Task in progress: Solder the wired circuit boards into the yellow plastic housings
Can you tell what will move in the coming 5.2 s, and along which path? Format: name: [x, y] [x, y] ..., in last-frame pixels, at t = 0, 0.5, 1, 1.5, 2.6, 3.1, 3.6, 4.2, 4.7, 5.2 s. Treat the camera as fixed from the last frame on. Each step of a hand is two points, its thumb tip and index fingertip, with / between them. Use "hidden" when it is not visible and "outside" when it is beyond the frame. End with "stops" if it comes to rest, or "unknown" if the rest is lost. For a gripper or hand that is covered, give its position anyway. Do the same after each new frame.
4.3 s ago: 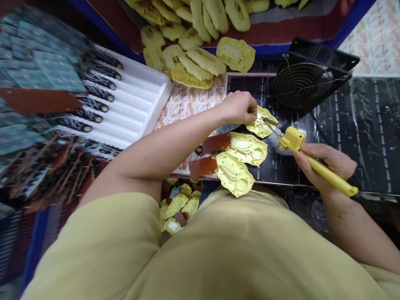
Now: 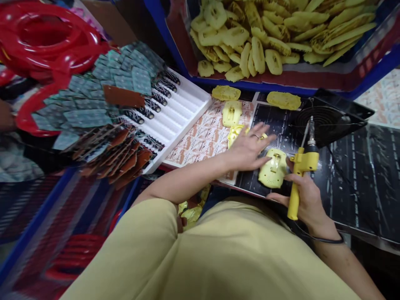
yellow soldering gun: [301, 169] [352, 169] [318, 178] [306, 170] [307, 169] [309, 170] [308, 168] [296, 170] stops
yellow plastic housing: [274, 168] [303, 163] [287, 174] [281, 175] [279, 183] [279, 183] [278, 182] [278, 183] [269, 178] [266, 181]
yellow plastic housing: [239, 133] [255, 142] [268, 152] [269, 155] [269, 155] [269, 155] [269, 155] [270, 156] [256, 152] [256, 152]
yellow plastic housing: [234, 142] [234, 142] [238, 143] [240, 144] [251, 133] stops
yellow plastic housing: [284, 101] [284, 101] [284, 101] [284, 101] [261, 120] [254, 115] stops
yellow plastic housing: [232, 112] [232, 112] [232, 112] [232, 112] hidden [229, 112] [247, 100] stops
left hand: [267, 160]/[275, 139] [254, 130]/[259, 131] [260, 155]/[264, 148] [231, 155]/[238, 141] [250, 118]/[246, 110] [221, 126]/[228, 105] [238, 93]/[244, 87] [257, 163]/[270, 149] [151, 116]/[160, 119] [125, 123]/[123, 111]
right hand: [266, 192]/[280, 179] [322, 174]/[324, 166] [286, 183]/[295, 175] [279, 183]/[285, 173] [288, 177]/[288, 168] [289, 175]/[288, 171] [289, 174]/[288, 172] [274, 183]/[276, 171] [275, 176]/[278, 167] [277, 177]/[280, 166]

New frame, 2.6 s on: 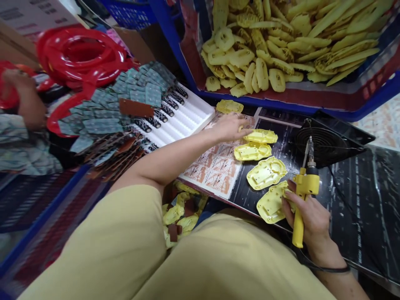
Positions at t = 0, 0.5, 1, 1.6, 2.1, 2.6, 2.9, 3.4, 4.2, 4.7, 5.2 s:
yellow soldering gun: [304, 192] [306, 192] [305, 191] [293, 191] [295, 189] [294, 192] [298, 189] [272, 185] [298, 206] [270, 195] hidden
yellow plastic housing: [275, 203] [275, 202] [274, 201] [273, 202] [263, 197] [260, 200] [267, 197] [251, 188] [250, 189] [253, 191] [254, 193]
yellow plastic housing: [267, 172] [267, 172] [267, 172] [267, 173] [254, 167] stops
yellow plastic housing: [261, 136] [254, 131] stops
yellow plastic housing: hidden [231, 125] [249, 115] [246, 115] stops
green wired circuit board: hidden hidden hidden hidden hidden [118, 132] [97, 135] [197, 158] [220, 184] [221, 188] [223, 187]
left hand: [250, 133]/[248, 124] [223, 138]/[231, 118] [241, 108]/[248, 101] [255, 179]/[269, 164] [157, 128]/[166, 130] [134, 131]/[134, 121] [110, 108]/[107, 115] [226, 145]/[224, 147] [244, 184]/[248, 186] stops
right hand: [285, 197]/[283, 189] [286, 195]/[283, 191] [285, 194]/[284, 193] [270, 201]/[273, 189] [271, 194]/[274, 186] [272, 196]/[274, 186] [276, 201]/[277, 184] [253, 199]/[257, 190] [268, 208]/[271, 206] [253, 202]/[253, 198] unknown

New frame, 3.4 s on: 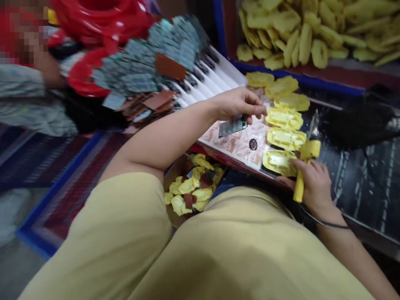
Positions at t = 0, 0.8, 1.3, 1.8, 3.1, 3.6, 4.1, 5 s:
yellow soldering gun: [306, 158] [338, 175] [301, 168] hidden [349, 203] [343, 209] [344, 211] [331, 214]
yellow plastic housing: [281, 162] [279, 163] [283, 164] [288, 165] stops
green wired circuit board: [233, 126] [247, 156] [249, 159] [250, 159] [250, 157] hidden hidden [250, 145]
left hand: [267, 114]/[262, 118] [273, 158]/[276, 161] [273, 157]/[276, 162] [275, 157]/[277, 161] [274, 157]/[276, 161] [278, 157]/[276, 160] [281, 160]/[275, 165] [280, 161]/[274, 167]
right hand: [282, 172]/[289, 163] [302, 178]/[309, 174] [282, 175]/[282, 171] unknown

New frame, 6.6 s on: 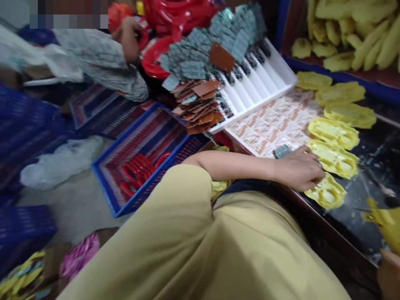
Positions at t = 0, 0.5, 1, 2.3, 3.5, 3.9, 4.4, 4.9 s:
yellow soldering gun: [363, 223] [362, 190] [361, 160] [387, 244] [392, 249] [392, 246] outside [380, 238]
yellow plastic housing: [333, 158] [333, 158] [326, 155] [331, 171] stops
green wired circuit board: hidden hidden [200, 72] [295, 151] [295, 156] [296, 156] [295, 156] [298, 161]
left hand: [312, 179]/[308, 183] [226, 93]/[232, 94] [221, 31]/[218, 55] [315, 161]/[314, 163] [315, 163]/[316, 166] [316, 163]/[315, 165] [325, 160]/[327, 164] [322, 162]/[322, 167]

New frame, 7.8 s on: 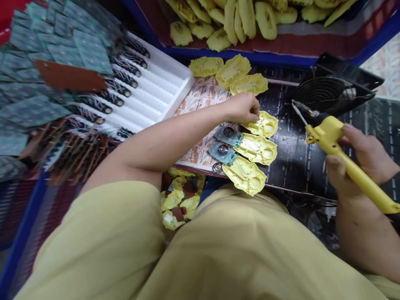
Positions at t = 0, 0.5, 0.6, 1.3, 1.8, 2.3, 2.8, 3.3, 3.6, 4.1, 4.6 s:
yellow soldering gun: [336, 148] [310, 149] [307, 147] [313, 148] [322, 153] [320, 158] [305, 158] [297, 158] [305, 160] [312, 159] [301, 160]
left hand: [254, 121]/[256, 121] [251, 123]/[253, 123] [251, 123]/[254, 123] [251, 122]/[253, 123] [227, 106]/[230, 110] [249, 114]/[253, 114] [251, 124]/[254, 125] stops
right hand: [323, 155]/[348, 125] [298, 151]/[304, 149] [296, 149]/[302, 149] [300, 152]/[306, 147] [308, 156]/[336, 135] [308, 159]/[326, 147] [295, 159]/[302, 152] [285, 160]/[293, 165] [294, 160]/[304, 166] [300, 160]/[322, 144] [291, 160]/[302, 149]

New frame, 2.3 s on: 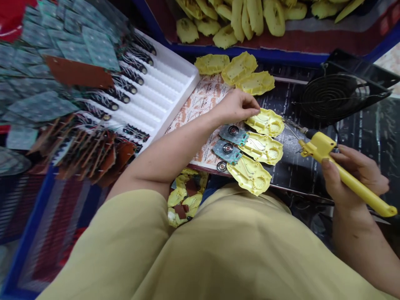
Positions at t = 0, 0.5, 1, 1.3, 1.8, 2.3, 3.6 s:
yellow soldering gun: [328, 158] [313, 158] [303, 157] [312, 160] [320, 159] [309, 160] [327, 156]
green wired circuit board: [238, 117] [231, 110] [230, 109] [230, 109] [230, 109] [231, 109] hidden
left hand: [254, 112]/[258, 112] [256, 123]/[259, 124] [254, 123]/[258, 124] [254, 123]/[258, 124] [254, 123]/[258, 124] [254, 123]/[257, 123] [253, 122]/[260, 114]
right hand: [315, 159]/[335, 146] [301, 159]/[310, 151] [291, 160]/[299, 165] [301, 160]/[311, 167] [307, 160]/[332, 143] [297, 160]/[310, 148] [315, 158]/[328, 147]

